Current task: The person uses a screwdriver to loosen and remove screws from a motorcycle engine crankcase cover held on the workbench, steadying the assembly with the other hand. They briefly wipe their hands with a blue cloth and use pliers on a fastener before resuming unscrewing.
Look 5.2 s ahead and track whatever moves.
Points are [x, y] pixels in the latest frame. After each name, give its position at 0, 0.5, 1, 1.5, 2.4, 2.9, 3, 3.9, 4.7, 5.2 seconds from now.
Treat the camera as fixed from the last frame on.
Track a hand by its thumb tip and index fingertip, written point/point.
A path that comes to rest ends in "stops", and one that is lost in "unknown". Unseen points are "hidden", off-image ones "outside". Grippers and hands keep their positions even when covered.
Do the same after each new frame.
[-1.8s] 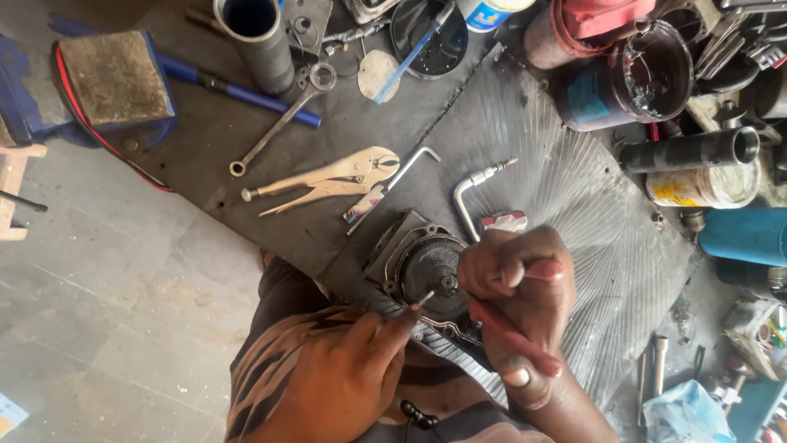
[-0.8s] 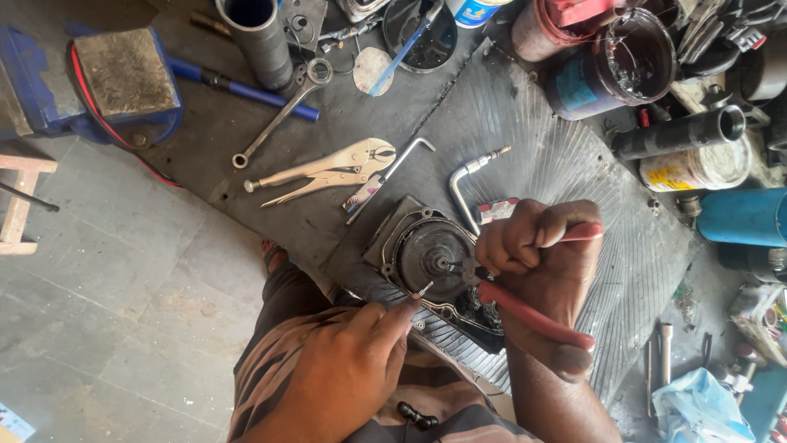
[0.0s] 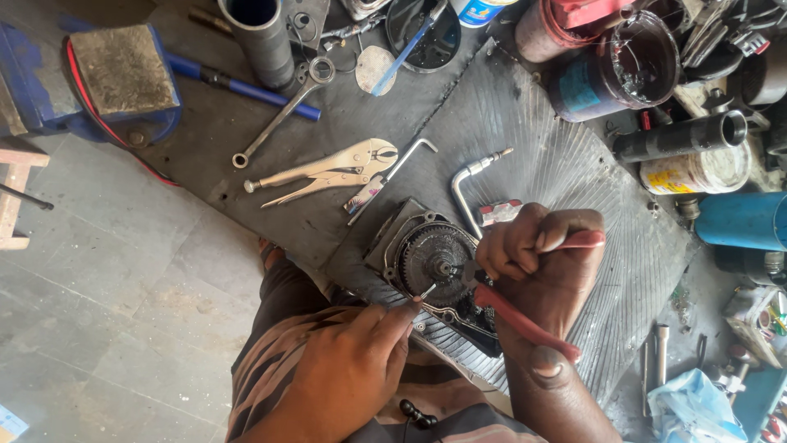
red-handled circlip pliers: [496, 298] [494, 282] [486, 286] [482, 290] [486, 290] [489, 289] [490, 289] [488, 285] [481, 282] [487, 277]
small yellow-handled screwdriver: [423, 295] [425, 290] [423, 285] [419, 285] [410, 275] [414, 274] [415, 275] [413, 279] [400, 271] [410, 275]
left hand: [405, 339]/[416, 303] [407, 330]/[416, 295] [401, 330]/[413, 294] [395, 328]/[407, 292] [387, 322]/[404, 286] [391, 322]/[408, 281] [392, 324]/[409, 280] [382, 323]/[409, 275] [379, 319]/[394, 278] [376, 322]/[396, 285]
right hand: [569, 305]/[550, 235] [569, 342]/[555, 219] [557, 240]/[538, 228] [572, 228]/[524, 233] [582, 244]/[534, 243] [566, 263]/[540, 251] [554, 263]/[539, 252] [536, 333]/[540, 239] [535, 339]/[523, 232] [545, 342]/[531, 236]

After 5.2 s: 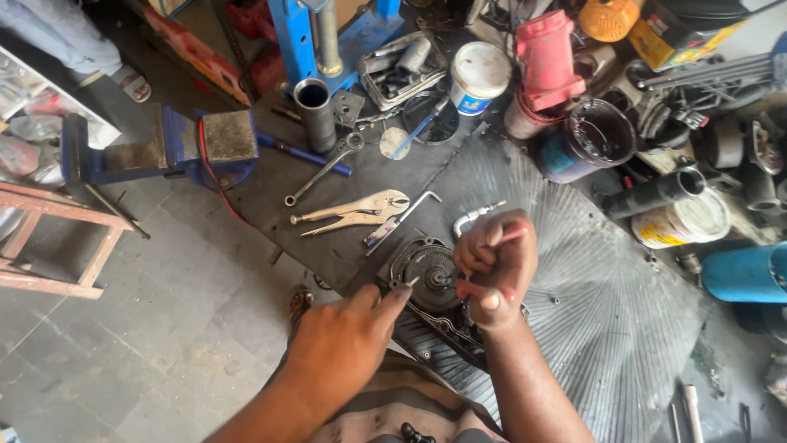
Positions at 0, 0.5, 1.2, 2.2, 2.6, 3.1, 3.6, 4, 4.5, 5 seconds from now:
red-handled circlip pliers: [472, 287] [457, 307] [518, 399] [656, 437] stops
small yellow-handled screwdriver: [409, 284] [392, 291] [337, 311] outside outside hidden hidden hidden hidden outside
left hand: [381, 322]/[399, 292] [371, 307]/[382, 293] [352, 321]/[366, 305] outside outside outside outside outside outside outside
right hand: [489, 297]/[492, 239] [457, 320]/[478, 264] outside/[565, 420] outside outside outside outside outside outside outside

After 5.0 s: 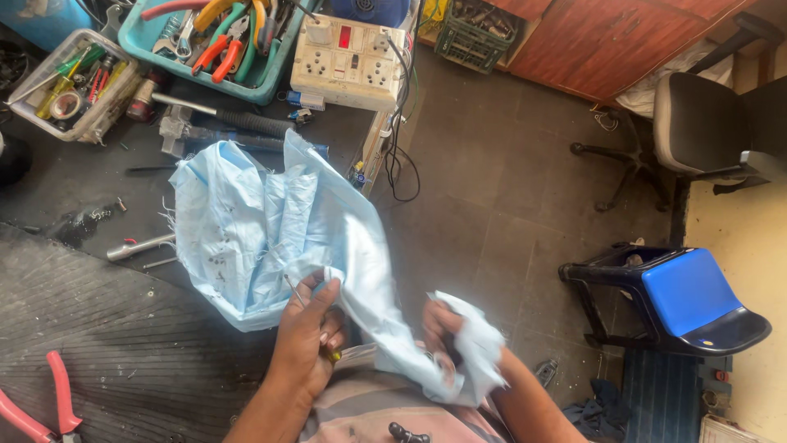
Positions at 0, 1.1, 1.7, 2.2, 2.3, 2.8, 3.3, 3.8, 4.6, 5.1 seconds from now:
small yellow-handled screwdriver: [307, 314] hidden hidden hidden hidden [209, 409] [185, 442] outside outside outside
light blue cloth: [295, 246] [389, 367] [401, 387] [387, 374] [374, 376] [297, 350] [200, 338] [122, 287] [72, 301] [72, 301]
left hand: [332, 283]/[328, 274] [303, 414]/[312, 382] outside/[311, 425] [316, 424]/[312, 347] [325, 439]/[310, 337] [209, 380]/[210, 362] [132, 396]/[115, 390] outside outside outside
right hand: [430, 306]/[439, 327] [530, 376]/[492, 363] [568, 382]/[534, 352] [493, 357]/[459, 328] [480, 359]/[446, 329] [337, 379]/[301, 359] [263, 344]/[260, 293] [128, 322]/[118, 289] outside outside

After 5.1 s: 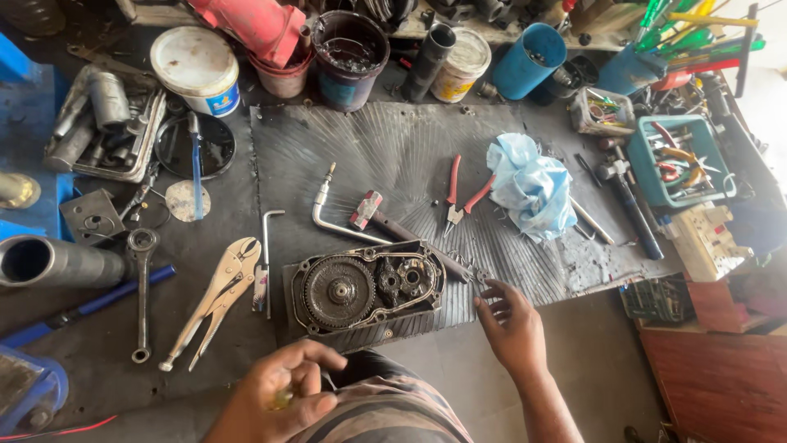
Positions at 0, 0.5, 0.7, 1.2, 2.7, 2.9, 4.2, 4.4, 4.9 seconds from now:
red-handled circlip pliers: [460, 204] [460, 204] [453, 189] [449, 184] [552, 301] [552, 298] [409, 291] [408, 282] [393, 275]
small yellow-handled screwdriver: [293, 394] [257, 356] [251, 347] [235, 335] [300, 297] [317, 277] [317, 319] [323, 320] [324, 320]
left hand: [308, 400]/[329, 385] [295, 349]/[321, 322] [289, 331]/[313, 306] [274, 317]/[293, 305] [292, 320]/[297, 294] [304, 300]/[311, 281] [300, 344]/[310, 316] [307, 346]/[317, 317] [307, 345]/[315, 318]
right hand: [477, 301]/[487, 280] [465, 192]/[487, 176] [454, 186]/[468, 180] [450, 185]/[462, 165] [652, 306]/[622, 262] [646, 305]/[618, 270] [470, 309]/[458, 246] [468, 296]/[458, 233] [450, 283]/[436, 226]

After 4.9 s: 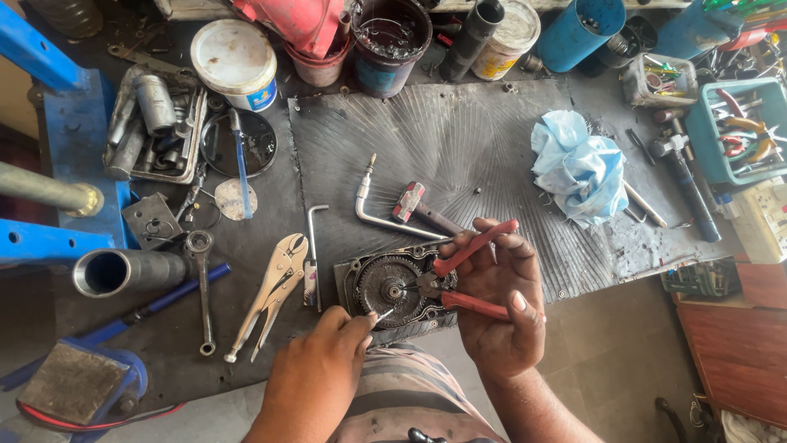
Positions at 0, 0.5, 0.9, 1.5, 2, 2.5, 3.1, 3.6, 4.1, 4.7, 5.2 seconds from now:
red-handled circlip pliers: [453, 283] [450, 284] [447, 284] [443, 289] [439, 298] [429, 303] [430, 303] [416, 295] [418, 297] [421, 290] [464, 316]
small yellow-handled screwdriver: [379, 319] [379, 318] [380, 318] [380, 318] [380, 319] [380, 318] [350, 323] [349, 319] [365, 307] [363, 305] [364, 297]
left hand: [364, 344]/[369, 316] [364, 344]/[369, 317] [364, 344]/[370, 316] [364, 344]/[369, 317] [365, 346]/[371, 316] [367, 344]/[373, 316] [350, 341]/[347, 313] [349, 338]/[348, 311] [351, 335]/[355, 310] [352, 329]/[356, 307] [356, 323]/[357, 302]
right hand: [519, 299]/[499, 235] [518, 299]/[496, 244] [511, 299]/[494, 252] [483, 306]/[482, 258] [457, 319]/[463, 274] [459, 322]/[462, 278] [535, 372]/[454, 277] [478, 341]/[472, 250] [466, 336]/[434, 263] [452, 331]/[433, 278] [483, 330]/[446, 310]

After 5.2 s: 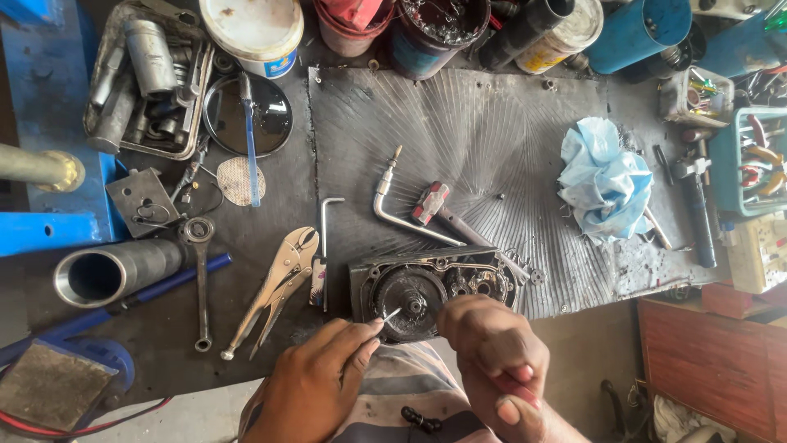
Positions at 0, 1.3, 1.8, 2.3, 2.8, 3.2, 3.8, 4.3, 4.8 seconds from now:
red-handled circlip pliers: [510, 381] [475, 383] [468, 365] [465, 367] [461, 360] [467, 351] [465, 361] [467, 352] [469, 345]
left hand: [375, 347]/[377, 324] [375, 348]/[376, 327] [373, 341]/[372, 324] [374, 341]/[373, 321] [372, 345]/[376, 316] [371, 348]/[376, 321] [374, 352]/[376, 324] [380, 361]/[379, 337] [381, 370]/[388, 338]
right hand: [535, 406]/[487, 367] outside/[493, 343] outside/[518, 327] outside/[518, 325] [518, 310]/[489, 312] [530, 289]/[498, 321] [550, 420]/[520, 331] [513, 348]/[502, 335] [503, 316]/[496, 335]

